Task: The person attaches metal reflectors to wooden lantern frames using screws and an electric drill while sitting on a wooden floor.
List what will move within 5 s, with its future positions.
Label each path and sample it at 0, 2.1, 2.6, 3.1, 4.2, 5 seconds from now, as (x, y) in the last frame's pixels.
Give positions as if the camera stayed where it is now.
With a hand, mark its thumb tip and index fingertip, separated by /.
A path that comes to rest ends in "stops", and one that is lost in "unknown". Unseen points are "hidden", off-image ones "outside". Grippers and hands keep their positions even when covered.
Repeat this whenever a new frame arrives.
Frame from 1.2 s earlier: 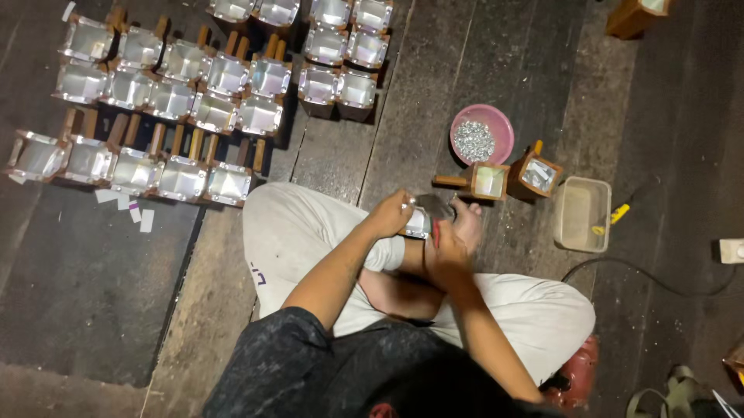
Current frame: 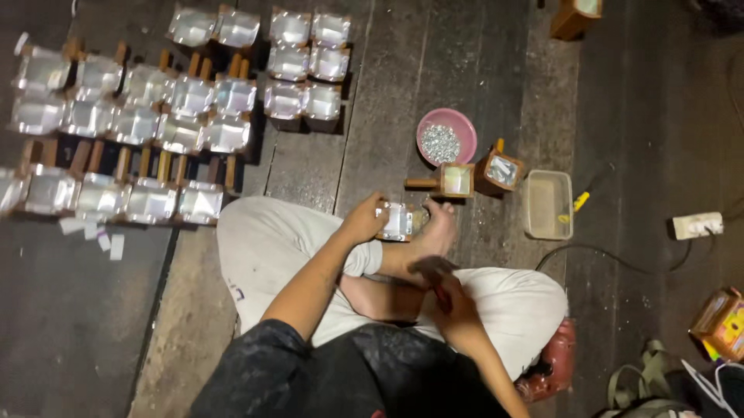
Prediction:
wooden box with metal lining and riveted rim: (395, 221) (383, 34) (367, 43) (368, 37) (363, 46) (363, 46)
wooden box with metal lining and handle: (456, 180) (456, 180) (456, 180) (456, 180) (399, 217) (393, 224)
claw hammer with red and black handle: (439, 287) hidden hidden hidden (438, 319) (438, 319)
left hand: (386, 211)/(387, 199) (395, 47)/(375, 13) (350, 64)/(359, 22) (359, 55)/(358, 15) (389, 207)/(400, 188) (380, 226)/(379, 205)

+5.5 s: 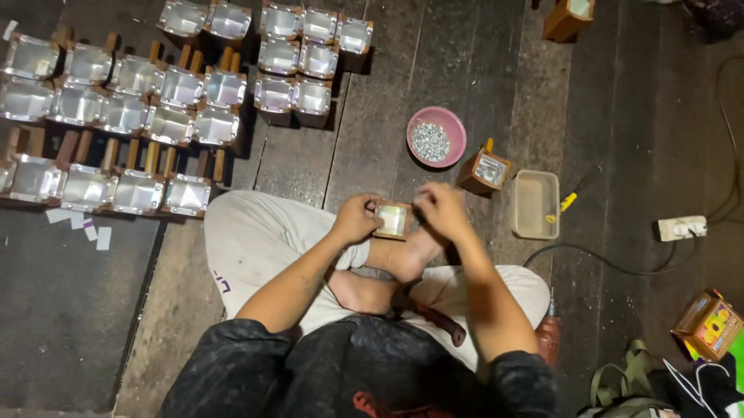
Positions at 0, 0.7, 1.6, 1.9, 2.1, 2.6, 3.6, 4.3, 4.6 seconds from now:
dark red electric drill: (548, 340) (548, 340) (548, 340) (548, 340) (548, 340) (548, 340) (610, 325) (470, 206) (460, 206)
left hand: (381, 221)/(382, 200) (369, 207)/(372, 196) (385, 205)/(391, 191) stops
right hand: (421, 198)/(420, 187) (382, 204)/(380, 200) (388, 211)/(390, 203) (390, 211)/(391, 203) (390, 211)/(391, 200) (561, 345)/(567, 358) (605, 369)/(610, 330) (480, 241)/(502, 192) (467, 238)/(487, 190)

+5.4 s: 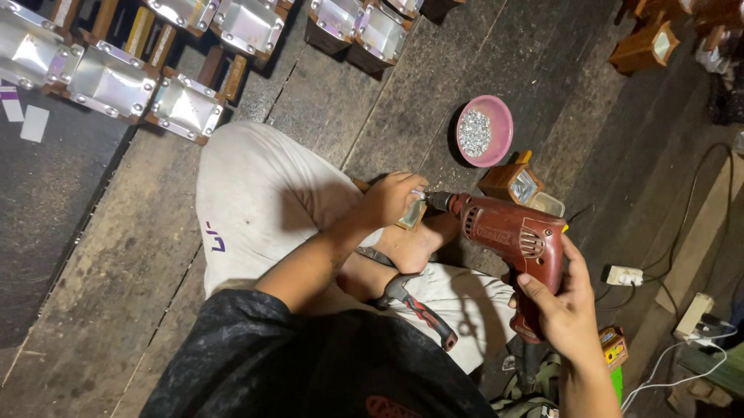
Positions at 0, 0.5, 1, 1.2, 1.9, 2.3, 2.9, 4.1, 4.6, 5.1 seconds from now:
dark red electric drill: (515, 235) (511, 235) (514, 234) (511, 233) (510, 232) (509, 233) (504, 229) (525, 243) (558, 367) (468, 368)
right hand: (524, 279)/(555, 234) (518, 279)/(552, 234) (522, 279)/(554, 237) (520, 279)/(551, 236) (518, 279)/(551, 235) (517, 279)/(549, 236) (513, 276)/(544, 227) (536, 291)/(574, 245) (554, 403)/(545, 377) (468, 379)/(457, 364)

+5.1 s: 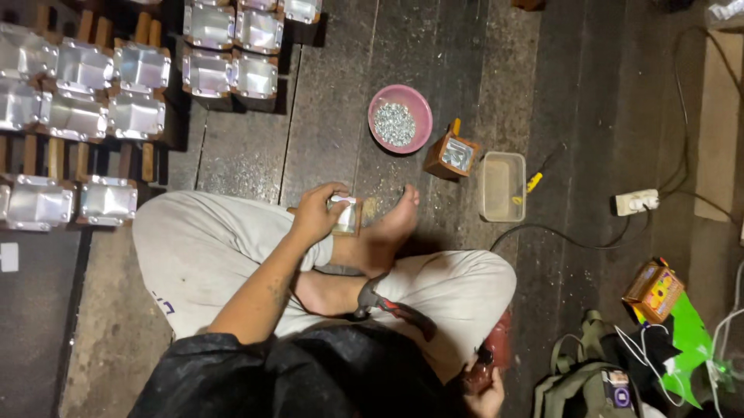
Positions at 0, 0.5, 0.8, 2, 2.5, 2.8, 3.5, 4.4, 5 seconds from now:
claw hammer with red and black handle: (395, 309) (395, 309) (395, 309) (395, 309) (395, 309) (395, 309) (395, 309) (371, 235) (373, 229)
dark red electric drill: (493, 352) hidden hidden hidden hidden hidden hidden (478, 349) (478, 349)
right hand: (495, 364)/(481, 351) (488, 202)/(495, 190) (404, 135)/(398, 128) (371, 196)/(372, 187) (363, 197)/(361, 192) (359, 198)/(359, 194) (364, 224)/(377, 201) (364, 241)/(370, 229) (369, 229)/(381, 217)

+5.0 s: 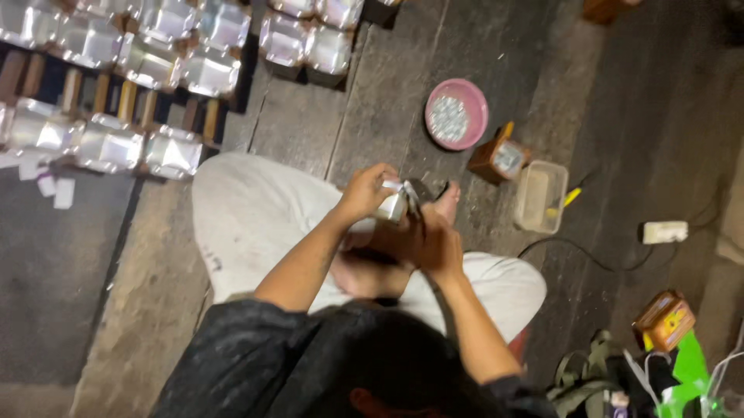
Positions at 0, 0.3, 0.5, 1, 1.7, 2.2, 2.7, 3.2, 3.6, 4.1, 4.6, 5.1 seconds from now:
claw hammer with red and black handle: (420, 221) (429, 217) (421, 225) (444, 269) (415, 305) stops
dark red electric drill: (518, 346) (518, 346) (518, 346) (518, 346) (509, 362) (587, 351) (538, 234) (451, 204) (448, 201) (434, 200) (431, 200) (439, 196)
right hand: (418, 219)/(431, 210) (424, 222)/(429, 228) (417, 222)/(423, 222) (432, 287)/(443, 255) (504, 362)/(479, 362) (570, 373)/(588, 360) (547, 282)/(599, 236) (482, 239)/(510, 184) (480, 236)/(506, 182) (467, 241)/(491, 185) (465, 238)/(489, 178) (479, 231)/(502, 179)

